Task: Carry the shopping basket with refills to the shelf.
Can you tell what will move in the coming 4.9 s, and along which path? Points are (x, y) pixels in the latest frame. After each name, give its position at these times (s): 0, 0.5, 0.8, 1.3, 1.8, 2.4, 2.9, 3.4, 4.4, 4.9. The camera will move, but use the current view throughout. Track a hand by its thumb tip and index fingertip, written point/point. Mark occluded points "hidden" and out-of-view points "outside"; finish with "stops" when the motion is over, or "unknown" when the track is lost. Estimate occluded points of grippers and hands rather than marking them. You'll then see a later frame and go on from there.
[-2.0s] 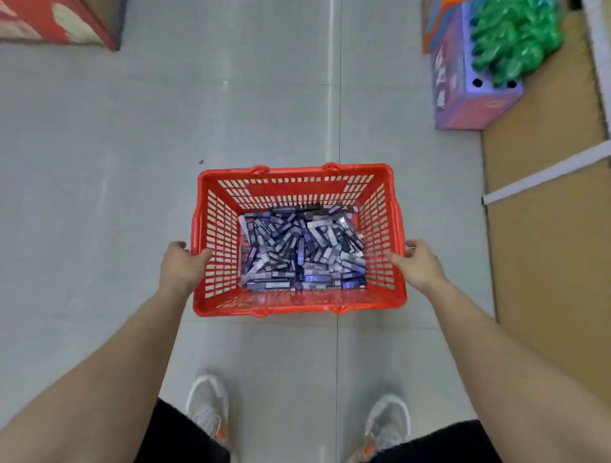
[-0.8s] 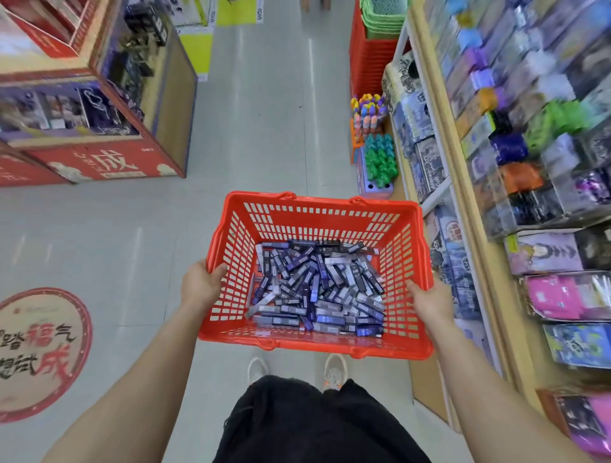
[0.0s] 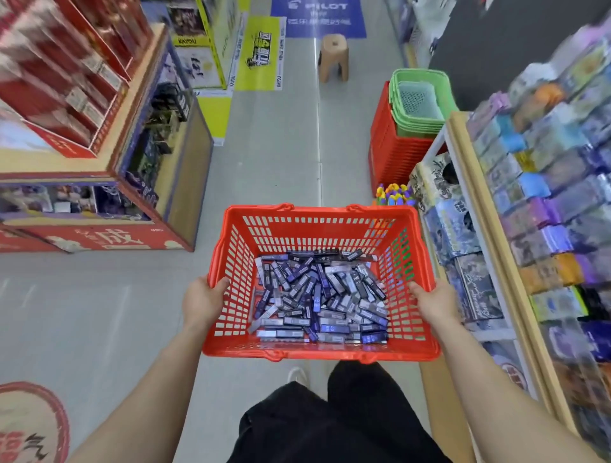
red shopping basket: (321, 284) (322, 153) (315, 105) (309, 36) outside outside outside outside (400, 6) (391, 47)
left hand: (225, 277)/(219, 282) (251, 140)/(243, 148) (252, 95)/(247, 103) (258, 24)/(255, 31) outside outside outside outside outside (392, 31)/(388, 34)
right hand: (410, 283)/(412, 284) (392, 159)/(393, 158) (376, 111)/(376, 112) (361, 47)/(362, 47) outside/(377, 2) outside outside outside (403, 19)/(402, 24) (392, 62)/(391, 67)

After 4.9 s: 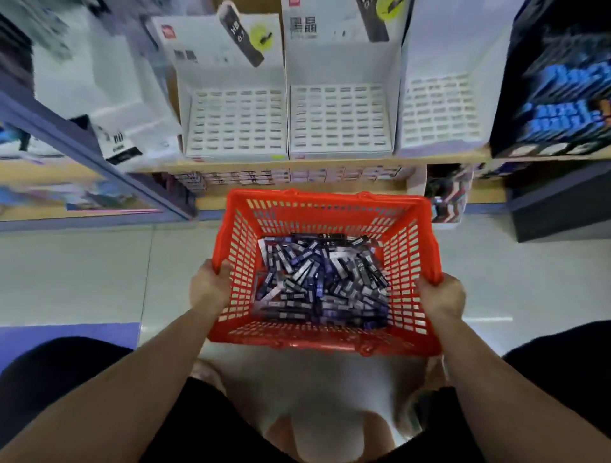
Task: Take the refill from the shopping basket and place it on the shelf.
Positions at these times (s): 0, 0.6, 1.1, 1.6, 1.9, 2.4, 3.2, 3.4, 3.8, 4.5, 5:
left hand: (226, 261)/(219, 270) (262, 269)/(251, 258) (320, 272)/(299, 240) (313, 270)/(300, 252) (306, 256)/(293, 247) (311, 249)/(299, 247) (313, 255)/(311, 254) (315, 253)/(310, 251) (314, 250)/(306, 246) (314, 257)/(303, 250) (310, 252)/(292, 240)
right hand: (419, 278)/(426, 283) (356, 267)/(367, 246) (324, 270)/(336, 234) (323, 269)/(333, 249) (317, 261)/(332, 243) (310, 258)/(322, 243) (314, 260)/(321, 249) (314, 258)/(319, 249) (318, 253)/(318, 250) (325, 251)/(321, 247) (324, 263)/(324, 261)

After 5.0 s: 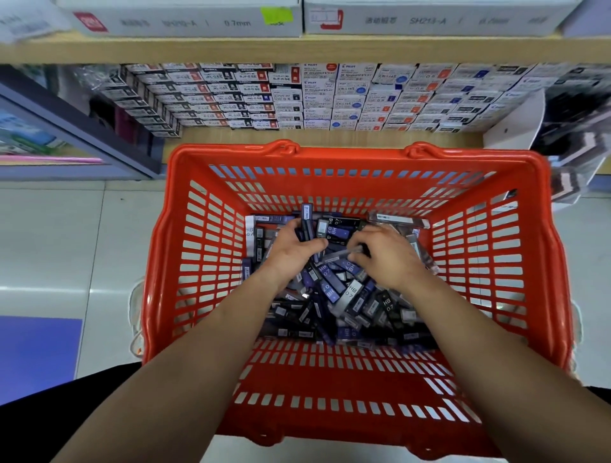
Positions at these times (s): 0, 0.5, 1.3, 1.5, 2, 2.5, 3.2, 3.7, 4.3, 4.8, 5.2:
bunch of lead refill cases: (309, 229) (309, 213) (295, 200) (289, 209) (311, 227) (319, 198) hidden outside outside outside outside
clear lead refill case: (336, 255) (364, 254) (349, 284) (382, 271) (369, 265) (435, 248) hidden outside outside outside outside
left hand: (327, 236)/(301, 216) (343, 222)/(310, 200) (321, 207)/(307, 197) (318, 218)/(302, 208) (355, 235)/(328, 223) (374, 212)/(344, 204) unknown
right hand: (347, 254)/(347, 251) (356, 239)/(354, 247) (321, 305)/(337, 300) (343, 282)/(355, 276) (327, 274)/(336, 269) (446, 176)/(378, 224) unknown

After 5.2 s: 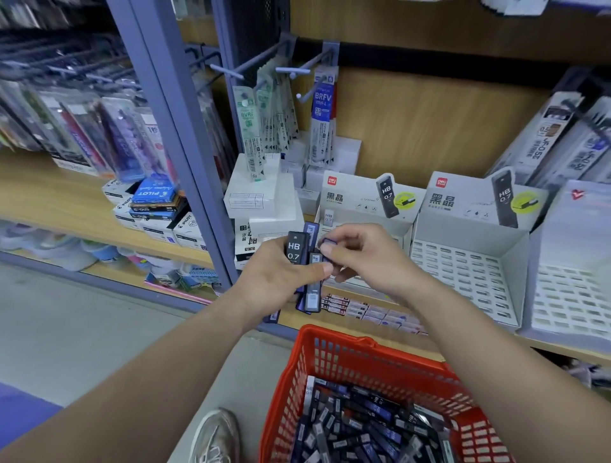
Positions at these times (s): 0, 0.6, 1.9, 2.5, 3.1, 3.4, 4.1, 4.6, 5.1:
bunch of lead refill cases: (303, 263) (331, 251) (368, 263) (359, 251) (330, 251) (306, 253) (291, 249) (297, 248) (313, 243)
blue lead refill case: (326, 250) (380, 282) (423, 231) (426, 227) stops
black lead refill case: (313, 283) (346, 270) (381, 284) (380, 270) (376, 264) (357, 228) (342, 219) stops
blue lead refill case: hidden (339, 222) (376, 240) (367, 229) (343, 237) (325, 243) (310, 242) (320, 241) (363, 245)
left hand: (332, 263)/(329, 254) (360, 254)/(352, 243) (398, 269)/(388, 255) (393, 252)/(381, 248) (360, 257)/(346, 257) (329, 260)/(320, 258) (313, 259)/(304, 245) (321, 258)/(312, 245) (341, 248)/(329, 243)
right hand: (322, 245)/(319, 249) (379, 287)/(379, 266) (433, 222)/(425, 217) (378, 283)/(391, 260) (388, 251)/(384, 247) (358, 224)/(368, 211) (349, 209)/(342, 206) (337, 217)/(326, 220) (365, 251)/(367, 243)

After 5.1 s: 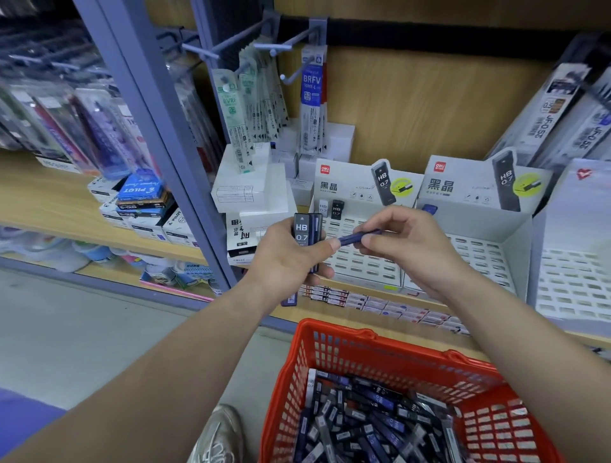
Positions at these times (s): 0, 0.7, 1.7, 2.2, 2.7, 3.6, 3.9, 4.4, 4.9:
bunch of lead refill cases: (306, 236) (301, 240) (303, 245) (307, 241) (312, 241) (300, 245) (299, 245) (304, 242) (328, 253)
blue lead refill case: (359, 236) (363, 253) (351, 211) stops
black lead refill case: hidden hidden (315, 240) (337, 234) (351, 241) (336, 214) stops
black lead refill case: hidden hidden hidden (306, 236) (311, 237) (300, 242) (299, 243) (304, 240) (342, 239)
left hand: (336, 241)/(323, 236) (325, 248)/(316, 239) (330, 254)/(321, 241) (340, 251)/(327, 239) (340, 256)/(328, 246) (329, 255)/(315, 244) (326, 254)/(312, 244) (333, 250)/(318, 243) (366, 260)/(347, 253)
right hand: (361, 242)/(363, 234) (361, 249)/(360, 232) (354, 207)/(354, 198) (350, 229)/(350, 221) (361, 239)/(361, 225) (345, 205)/(340, 198) (343, 205)/(338, 198) (335, 201)/(331, 206) (362, 230)/(362, 227)

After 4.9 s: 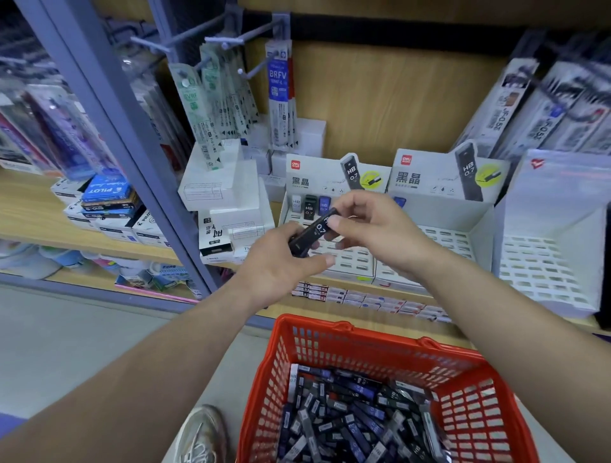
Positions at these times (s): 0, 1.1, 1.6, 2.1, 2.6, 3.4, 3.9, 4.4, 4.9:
bunch of lead refill cases: (298, 247) (269, 245) (273, 243) (273, 246) (276, 240) (259, 256) (254, 252) (269, 244) (273, 231)
black lead refill case: (312, 233) (309, 212) (307, 215) stops
blue lead refill case: hidden (273, 241) (278, 240) (284, 245) (308, 248) (325, 207) (320, 211) stops
blue lead refill case: hidden hidden hidden hidden hidden hidden hidden (284, 253) (311, 251)
left hand: (335, 252)/(316, 247) (294, 252)/(286, 234) (299, 251)/(287, 233) (306, 256)/(294, 240) (312, 248)/(301, 230) (273, 243)/(278, 242) (271, 236)/(279, 237) (287, 216)/(294, 217) (299, 222)/(303, 224)
right hand: (329, 223)/(330, 220) (314, 206)/(310, 198) (310, 210)/(305, 204) (286, 234)/(286, 232) (314, 253)/(316, 241) (333, 202)/(335, 197) (329, 208)/(326, 205) (286, 262)/(308, 241) (318, 245)/(315, 248)

